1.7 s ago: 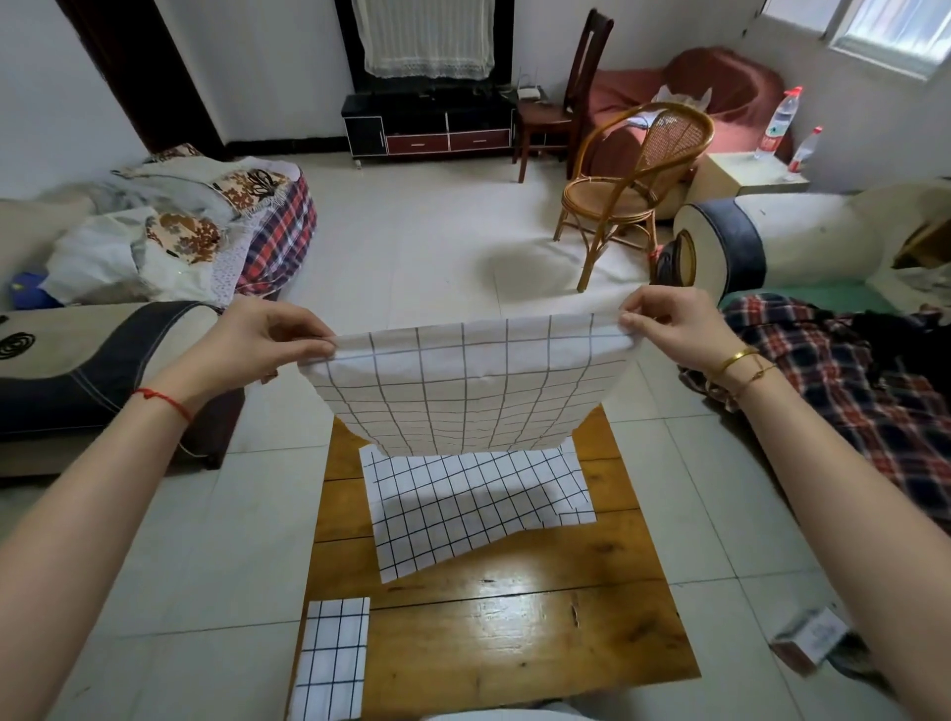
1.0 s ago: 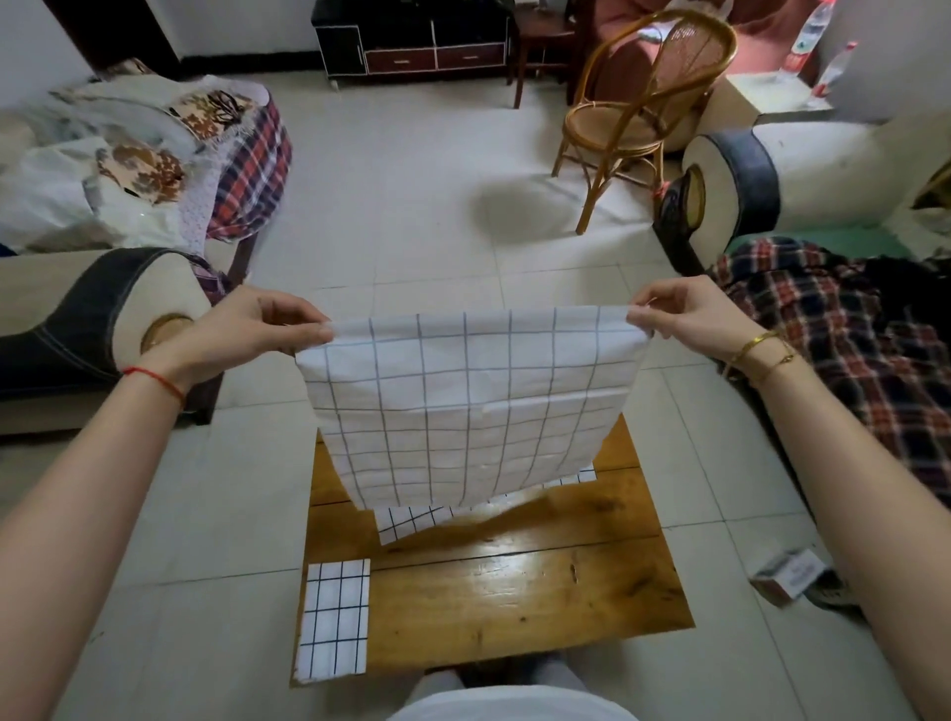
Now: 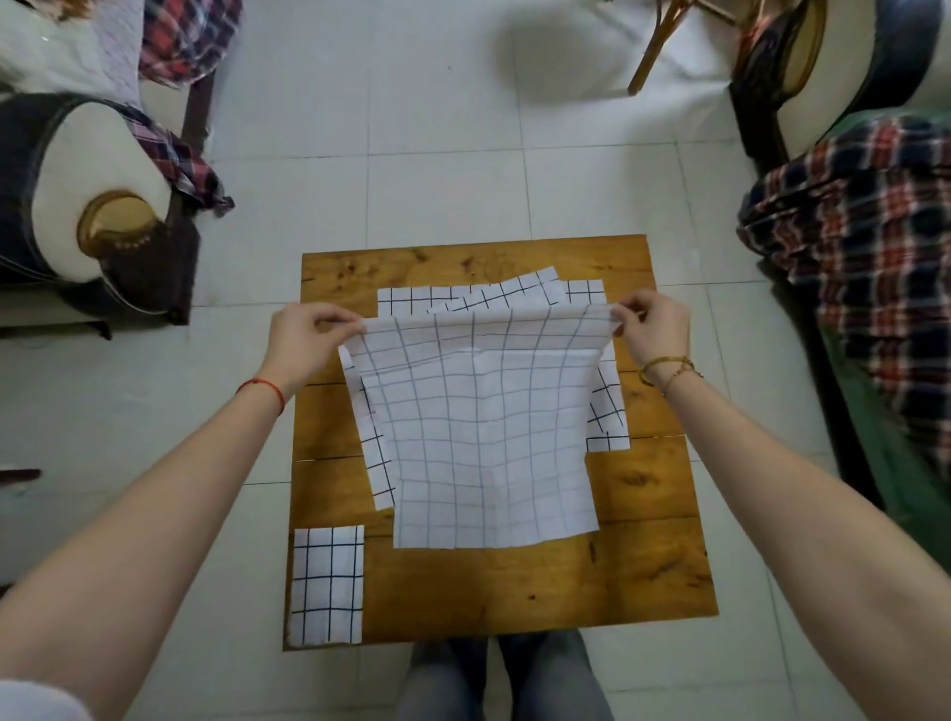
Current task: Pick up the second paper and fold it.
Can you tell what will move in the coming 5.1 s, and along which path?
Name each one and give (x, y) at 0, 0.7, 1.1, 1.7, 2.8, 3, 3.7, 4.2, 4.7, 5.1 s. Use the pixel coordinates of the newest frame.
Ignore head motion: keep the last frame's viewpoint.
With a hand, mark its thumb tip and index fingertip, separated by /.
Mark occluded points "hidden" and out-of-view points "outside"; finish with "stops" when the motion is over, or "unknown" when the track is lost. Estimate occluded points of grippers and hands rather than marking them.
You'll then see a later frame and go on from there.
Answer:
white grid-patterned sheet: (483, 421) (493, 435) (496, 458) (488, 471) (495, 448) (493, 445) stops
left hand: (364, 321)/(363, 318) (385, 426)/(383, 422) (400, 507)/(399, 502) (391, 482)/(392, 483) (392, 400)/(389, 405) (395, 397)/(386, 401) (428, 422)/(423, 390) (435, 429)/(425, 391) (429, 417)/(418, 387) (416, 395)/(402, 389)
right hand: (618, 309)/(613, 314) (627, 394)/(620, 399) (617, 485)/(606, 475) (605, 444)/(607, 453) (586, 383)/(585, 390) (583, 379)/(591, 381) (464, 422)/(462, 389) (523, 410)/(529, 379) (525, 405)/(533, 377) (498, 437)/(490, 397)

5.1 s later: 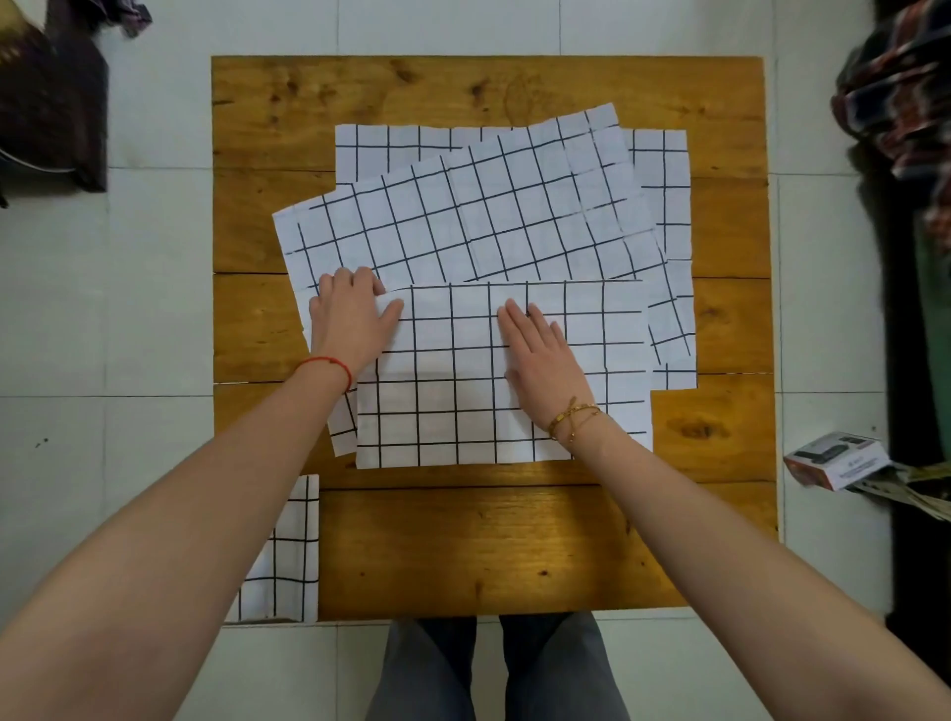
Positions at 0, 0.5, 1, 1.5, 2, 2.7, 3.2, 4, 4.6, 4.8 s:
white grid-patterned sheet: (499, 373) (498, 375) (486, 370) (516, 378) (569, 374) stops
left hand: (397, 298)/(377, 287) (396, 343)/(374, 328) (376, 317)/(358, 327) (477, 344)/(450, 281) (603, 355)/(581, 292) (504, 379)/(510, 320) (509, 343)/(515, 285) (506, 352)/(506, 291) (488, 442)/(501, 392) (486, 472)/(498, 421)
right hand: (515, 364)/(507, 307) (503, 372)/(510, 307) (494, 375)/(504, 311) (486, 381)/(500, 308) (647, 321)/(604, 342) (628, 356)/(644, 341) (540, 334)/(540, 286) (554, 344)/(548, 299) (547, 353)/(542, 308) (547, 355)/(543, 309)

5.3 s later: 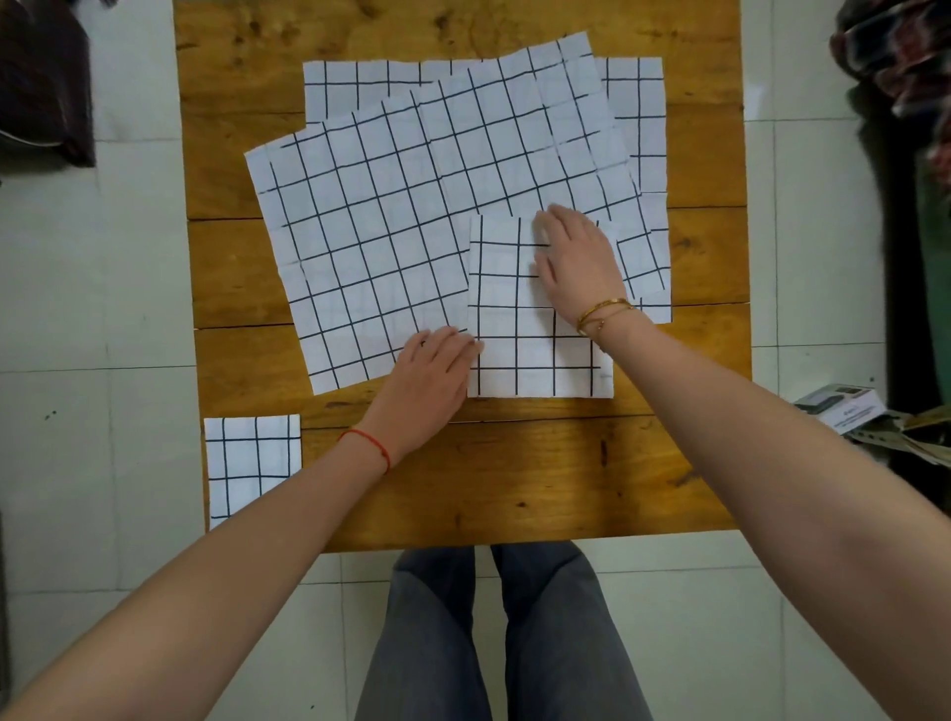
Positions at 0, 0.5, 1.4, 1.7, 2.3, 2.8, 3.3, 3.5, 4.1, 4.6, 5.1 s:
white grid-patterned sheet: (538, 309) (540, 306) (542, 309) (545, 311) (541, 297) (521, 307) (520, 345) stops
left hand: (462, 377)/(472, 342) (463, 348)/(472, 313) (475, 320)/(462, 317) (478, 318)/(469, 315) (468, 296)/(442, 270) (441, 288)/(441, 279) (445, 326)/(428, 278) (453, 344)/(442, 294) (452, 357)/(451, 303) (452, 358)/(453, 303) (453, 418)/(457, 366)
right hand: (544, 250)/(543, 219) (559, 225)/(555, 207) (596, 312)/(618, 313) (597, 316)/(616, 318) (612, 283)/(626, 283) (596, 275)/(614, 275) (595, 320)/(599, 299) (592, 328)/(599, 299) (485, 344)/(484, 296) (540, 336)/(557, 290) (493, 417)/(490, 373)

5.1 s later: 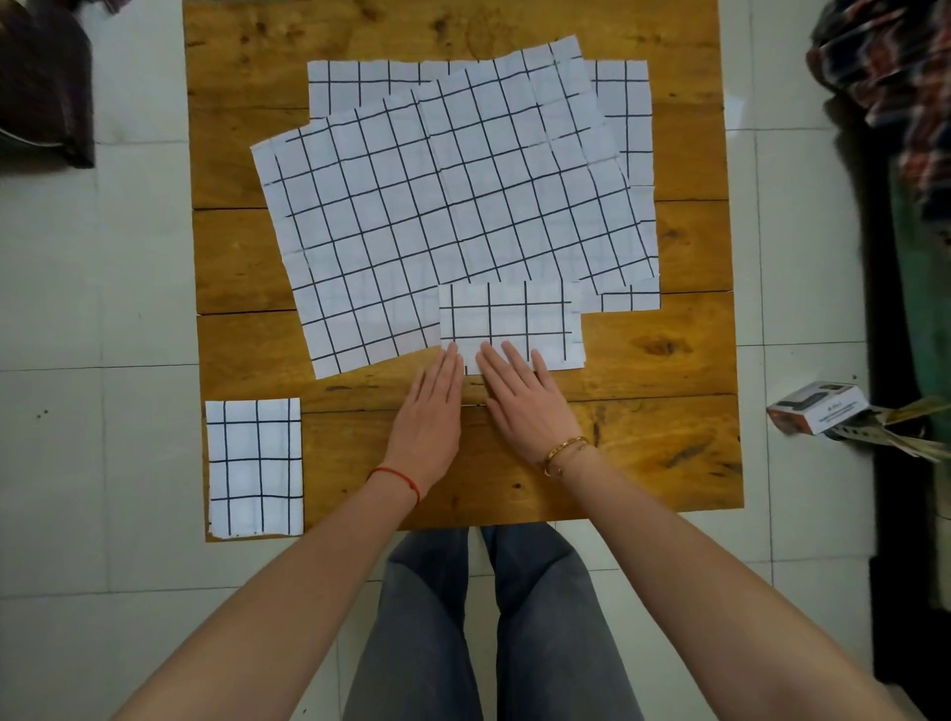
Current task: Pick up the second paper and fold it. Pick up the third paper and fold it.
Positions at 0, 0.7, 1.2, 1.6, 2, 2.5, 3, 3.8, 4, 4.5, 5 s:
white grid-patterned sheet: (510, 326) (511, 326) (510, 327) (480, 343) (398, 398) (346, 458) stops
white grid-patterned sheet: (447, 205) (447, 205) (447, 205) (447, 205) (447, 205) (447, 205) (447, 205) (447, 205) (447, 205) (456, 197) (485, 182)
left hand: (450, 400)/(454, 349) (454, 364)/(442, 348) (461, 351)/(447, 350) (426, 332)/(402, 325) (349, 370)/(325, 348) (301, 420)/(307, 391) (296, 412)/(303, 381) (275, 289)/(286, 265) (278, 281)/(294, 256) (297, 313)/(315, 282) (394, 235)/(380, 245)
right hand: (488, 399)/(485, 357) (557, 315)/(556, 310) (532, 282)/(534, 271) (517, 318)/(512, 304) (435, 385)/(442, 396) (385, 467)/(387, 475) (381, 457)/(391, 466) (354, 345)/(360, 328) (334, 350)/(345, 324) (366, 320)/(365, 322) (384, 299)/(416, 235)

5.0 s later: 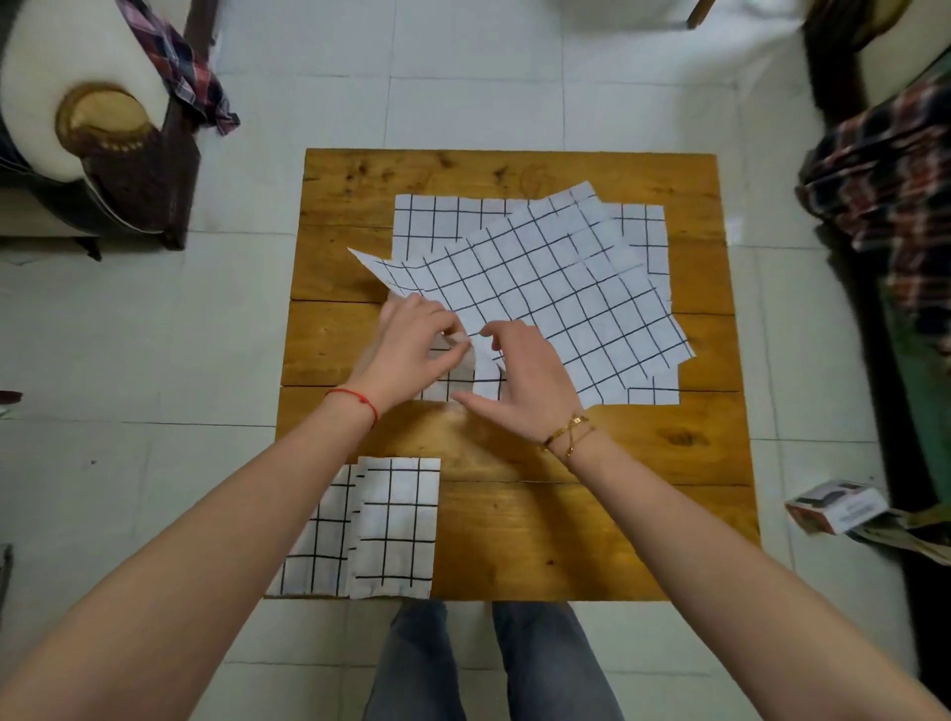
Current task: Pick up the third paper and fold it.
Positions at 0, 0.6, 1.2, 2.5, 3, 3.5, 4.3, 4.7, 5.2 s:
white grid-patterned sheet: (535, 297) (597, 298) (694, 203) (609, 216) (604, 286) (564, 357) (538, 336) (534, 347) (525, 361)
left hand: (469, 338)/(454, 344) (622, 264)/(590, 278) (589, 69)/(573, 56) unknown
right hand: (457, 388)/(484, 339) (679, 276)/(684, 273) outside outside outside (835, 125)/(833, 128) (715, 235)/(700, 246) (675, 336)/(661, 348) (629, 390)/(622, 394)

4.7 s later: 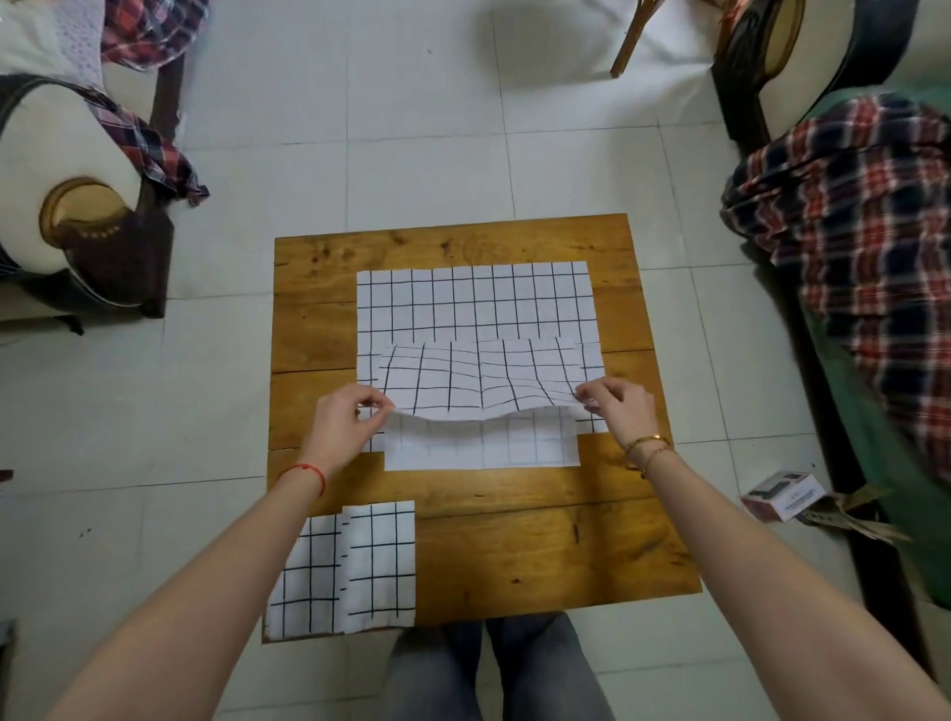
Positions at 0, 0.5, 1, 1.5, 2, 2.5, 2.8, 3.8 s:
left hand: (389, 410)/(393, 406) (377, 445)/(399, 437) (413, 384)/(412, 353) (416, 381)/(404, 346) (417, 383)/(404, 347) (408, 370)/(405, 343) (408, 361)/(399, 352) (460, 343)/(452, 347)
right hand: (585, 387)/(576, 397) (563, 427)/(559, 430) (472, 372)/(473, 349) (423, 381)/(420, 349) (534, 367)/(545, 338) (506, 371)/(513, 339) (481, 397)/(483, 359) (467, 402)/(473, 360)

